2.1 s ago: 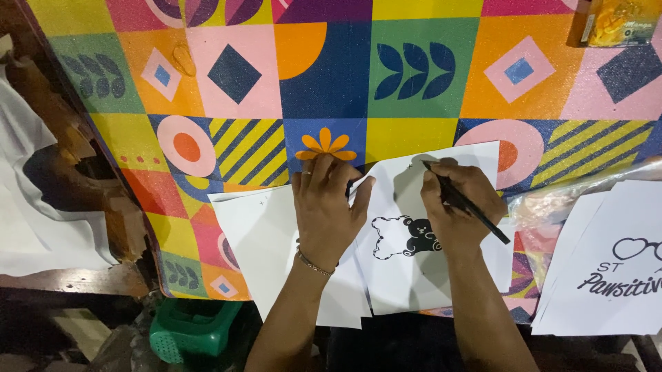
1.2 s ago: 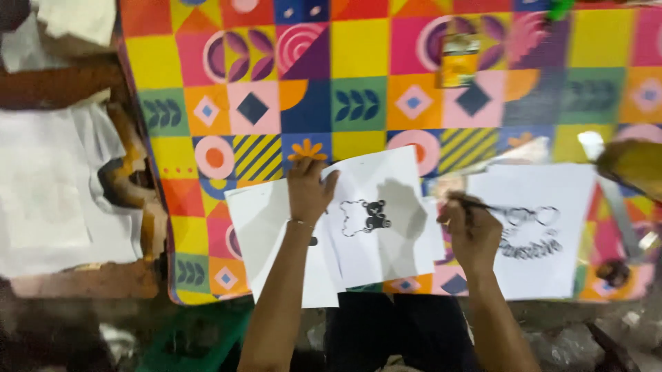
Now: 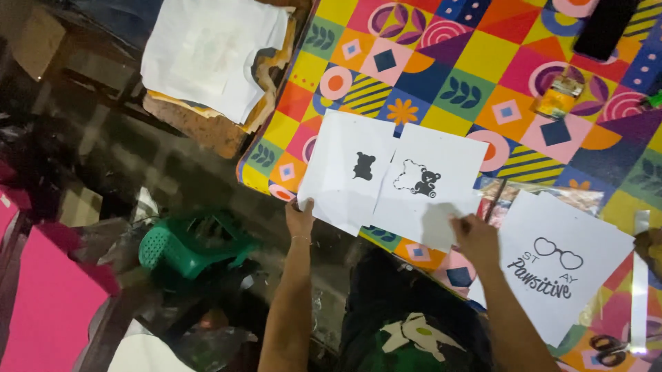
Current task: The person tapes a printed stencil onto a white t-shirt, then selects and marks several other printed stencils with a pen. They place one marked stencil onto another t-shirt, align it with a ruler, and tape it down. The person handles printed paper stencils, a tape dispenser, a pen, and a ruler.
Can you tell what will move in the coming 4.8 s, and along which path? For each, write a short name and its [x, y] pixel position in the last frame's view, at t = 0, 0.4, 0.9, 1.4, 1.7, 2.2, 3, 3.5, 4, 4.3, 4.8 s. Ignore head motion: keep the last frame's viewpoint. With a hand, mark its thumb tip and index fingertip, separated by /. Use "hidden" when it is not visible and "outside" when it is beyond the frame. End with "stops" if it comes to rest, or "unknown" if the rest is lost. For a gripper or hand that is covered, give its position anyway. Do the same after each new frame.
stack of stencil sheets with solid black bear silhouette: [346, 170] [335, 173] [396, 185] [427, 197] [501, 202] [516, 201] hidden hidden hidden hidden hidden
'Happy time cute bear' stencil sheet: hidden hidden hidden [382, 189] [409, 185] [367, 201] [220, 313] outside outside outside outside
left hand: [312, 198]/[295, 198] [296, 200]/[295, 203] [360, 220]/[352, 215] [370, 233]/[370, 231] [371, 230]/[369, 229] [330, 226]/[329, 218] [249, 341]/[244, 324] outside outside outside outside
right hand: [449, 221]/[458, 226] [362, 196]/[356, 218] [421, 215]/[434, 211] [466, 220]/[472, 229] [525, 232]/[530, 246] [531, 234]/[541, 251] unknown

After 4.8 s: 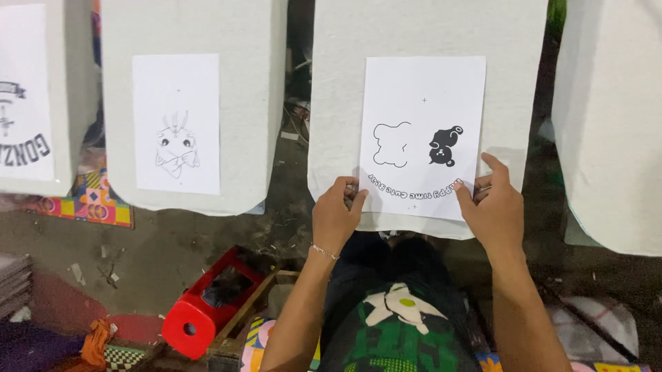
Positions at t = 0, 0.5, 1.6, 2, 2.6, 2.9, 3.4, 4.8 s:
'Happy time cute bear' stencil sheet: [421, 137] [416, 140] [416, 136] [417, 135] [416, 131] [415, 126] stops
left hand: [365, 193]/[357, 186] [357, 195]/[351, 183] [355, 191]/[349, 184] [356, 191]/[352, 179] [356, 188]/[371, 179] [356, 190]/[369, 180] [366, 195]/[367, 182] [383, 205]/[374, 169]
right hand: [460, 186]/[484, 160] [451, 183]/[465, 169] [453, 180]/[459, 173] [454, 179]/[460, 172] [406, 253]/[390, 230] [412, 251]/[394, 228] [423, 271]/[381, 228] [415, 256]/[387, 225]

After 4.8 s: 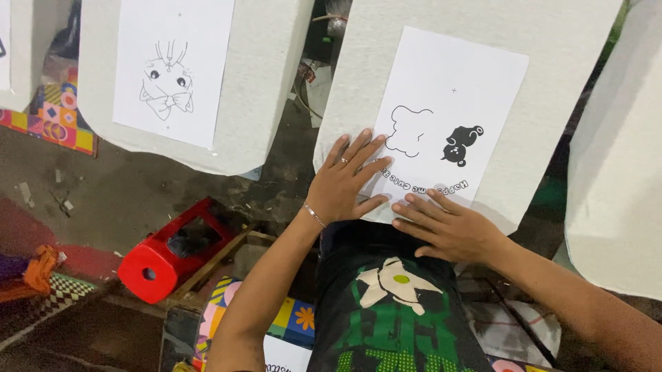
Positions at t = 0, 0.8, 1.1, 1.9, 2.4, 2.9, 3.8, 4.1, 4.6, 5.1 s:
right hand: [412, 257]/[391, 221] [420, 270]/[389, 219] [425, 268]/[395, 217] [421, 271]/[392, 226] [417, 270]/[387, 223] [443, 194]/[454, 159] [446, 193]/[456, 157] [440, 202]/[453, 160] [416, 263]/[392, 224] [414, 264]/[385, 219]

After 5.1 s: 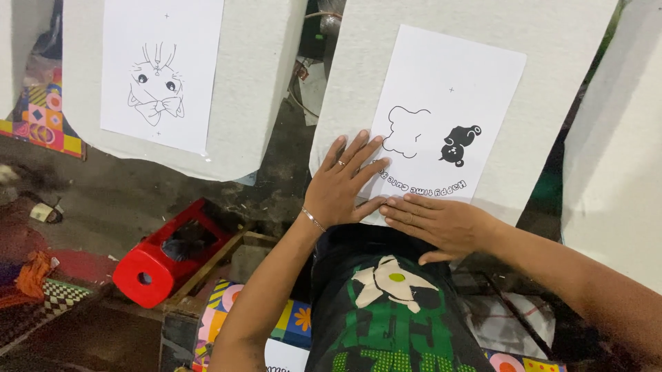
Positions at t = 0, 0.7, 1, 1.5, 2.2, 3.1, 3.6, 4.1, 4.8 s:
'Happy time cute bear' stencil sheet: [445, 119] [445, 120] [445, 121] [439, 132] [437, 130] hidden hidden [609, 128] [442, 118]
metal ruler: hidden hidden hidden hidden hidden [180, 199] [222, 150] [166, 276] [439, 84]
left hand: [389, 199]/[390, 159] [386, 197]/[391, 161] [386, 197]/[390, 161] [386, 197]/[392, 162] [382, 195]/[387, 157] [396, 190]/[395, 184] [231, 148]/[223, 135] [172, 290]/[161, 287] [433, 91]/[435, 79]
right hand: [414, 266]/[385, 221] [415, 266]/[386, 223] [424, 215]/[428, 167] [439, 186]/[465, 146] [438, 184]/[465, 146] unknown

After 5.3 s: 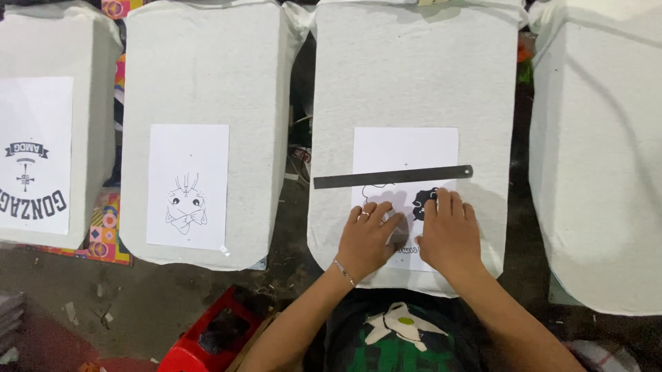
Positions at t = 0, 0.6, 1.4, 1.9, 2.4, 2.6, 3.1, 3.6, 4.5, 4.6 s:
'Happy time cute bear' stencil sheet: [405, 196] [404, 198] [423, 187] [406, 184] [392, 182] [386, 181] [399, 183] [403, 191] stops
metal ruler: [393, 177] [389, 176] hidden hidden hidden hidden [384, 164] [384, 164] [397, 168] [400, 174]
yellow tape dispenser: [142, 363] [142, 363] [142, 363] [142, 363] outside outside outside [440, 173] [412, 130] [412, 130]
left hand: [395, 242]/[399, 216] [392, 243]/[398, 216] [408, 237]/[414, 205] unknown
right hand: [421, 239]/[432, 205] [387, 180]/[385, 169] outside outside outside outside outside/[570, 368] [432, 192]/[413, 149] [396, 180]/[402, 169] [401, 182]/[406, 168]

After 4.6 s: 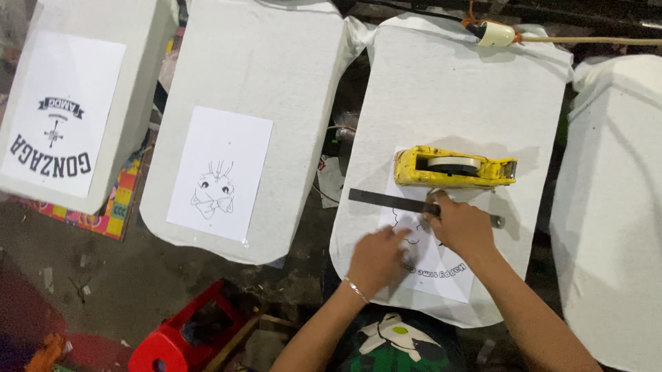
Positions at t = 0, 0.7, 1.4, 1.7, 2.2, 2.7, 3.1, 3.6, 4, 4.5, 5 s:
metal ruler: [424, 208] [497, 285] [544, 321] [487, 309] [464, 304] [405, 279] [342, 278] [323, 270] [315, 276] [306, 284] [296, 291]
left hand: [399, 251]/[408, 229] [416, 251]/[413, 230] [409, 275]/[414, 269] [385, 276]/[389, 269] [388, 283]/[388, 270] [370, 314]/[377, 303] [340, 285]/[358, 285] [318, 253]/[344, 271] [320, 236]/[324, 260] [318, 244]/[333, 265] [295, 275]/[293, 290]
right hand: [428, 217]/[434, 204] [506, 292]/[503, 279] [537, 330]/[543, 312] [503, 339]/[511, 321] [475, 343]/[471, 336] [400, 311]/[399, 305] [344, 304]/[344, 297] [352, 311]/[364, 289] outside [519, 347]/outside [248, 228]/[230, 209]

